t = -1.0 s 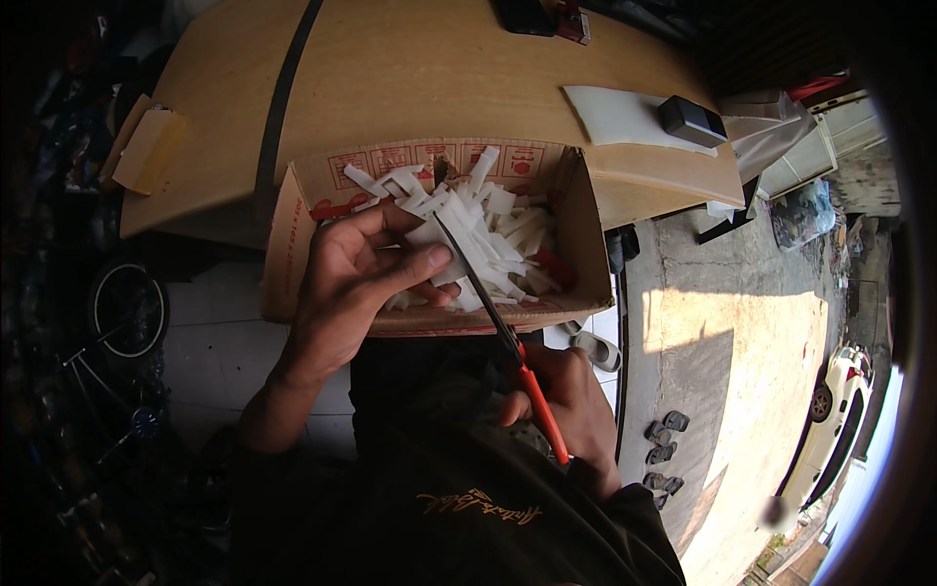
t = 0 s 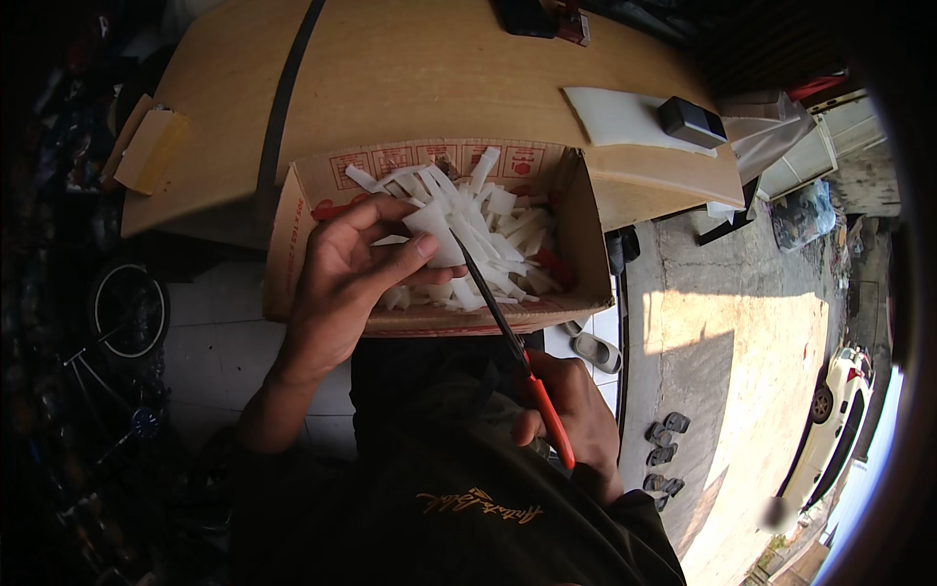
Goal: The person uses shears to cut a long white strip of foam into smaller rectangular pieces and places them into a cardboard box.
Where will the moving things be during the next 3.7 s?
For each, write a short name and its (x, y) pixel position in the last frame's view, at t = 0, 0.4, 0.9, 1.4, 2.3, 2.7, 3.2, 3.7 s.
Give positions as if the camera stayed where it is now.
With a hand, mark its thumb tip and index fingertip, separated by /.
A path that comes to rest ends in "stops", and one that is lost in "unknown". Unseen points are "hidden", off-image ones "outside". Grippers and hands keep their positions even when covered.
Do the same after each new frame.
red-handled shears: (518, 352) (505, 338) (506, 336) (505, 336) (509, 340) (506, 344) (505, 338) (506, 336)
white foam piece: (435, 234) (436, 246) (439, 246) (455, 266) (449, 242) (445, 240) (454, 250) (455, 260)
left hand: (429, 234)/(435, 220) (441, 250)/(432, 239) (444, 249)/(433, 240) (456, 266)/(443, 255) (439, 242)/(439, 231) (437, 237)/(431, 229) (448, 252)/(447, 245) (447, 253)/(444, 249)
right hand: (491, 437)/(521, 385) (473, 419)/(514, 376) (489, 393)/(505, 382) (471, 422)/(508, 373) (479, 434)/(510, 372) (476, 439)/(504, 373) (475, 425)/(511, 371) (495, 390)/(502, 393)

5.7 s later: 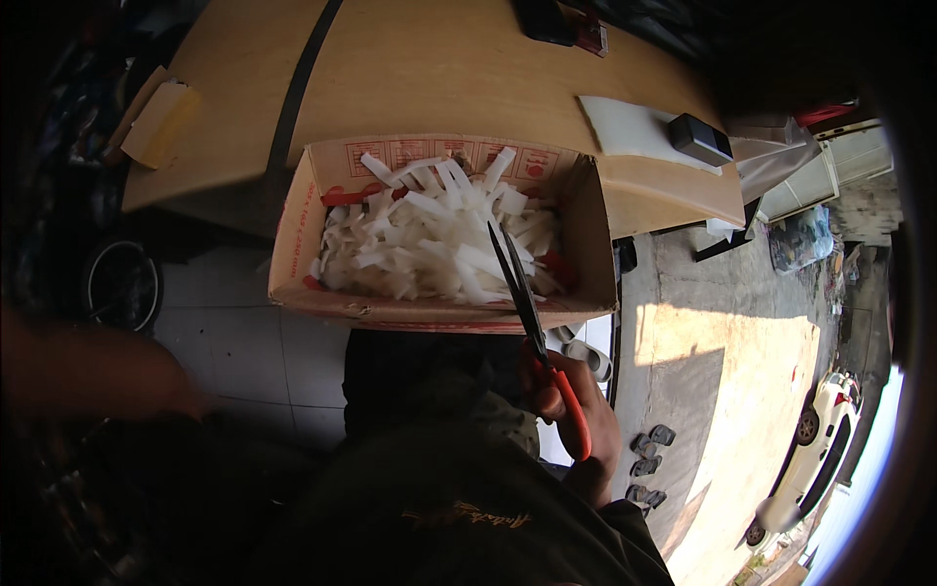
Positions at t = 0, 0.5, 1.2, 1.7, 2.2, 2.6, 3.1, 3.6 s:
small white foam strip: hidden hidden hidden hidden (476, 174) (475, 231) (475, 272) (483, 289)
right hand: (532, 397)/(533, 361) (546, 394)/(543, 349) (566, 409)/(526, 365) (570, 396)/(519, 371) (560, 429)/(527, 380) (495, 437)/(522, 374) (495, 390)/(531, 378) (485, 433)/(520, 373)

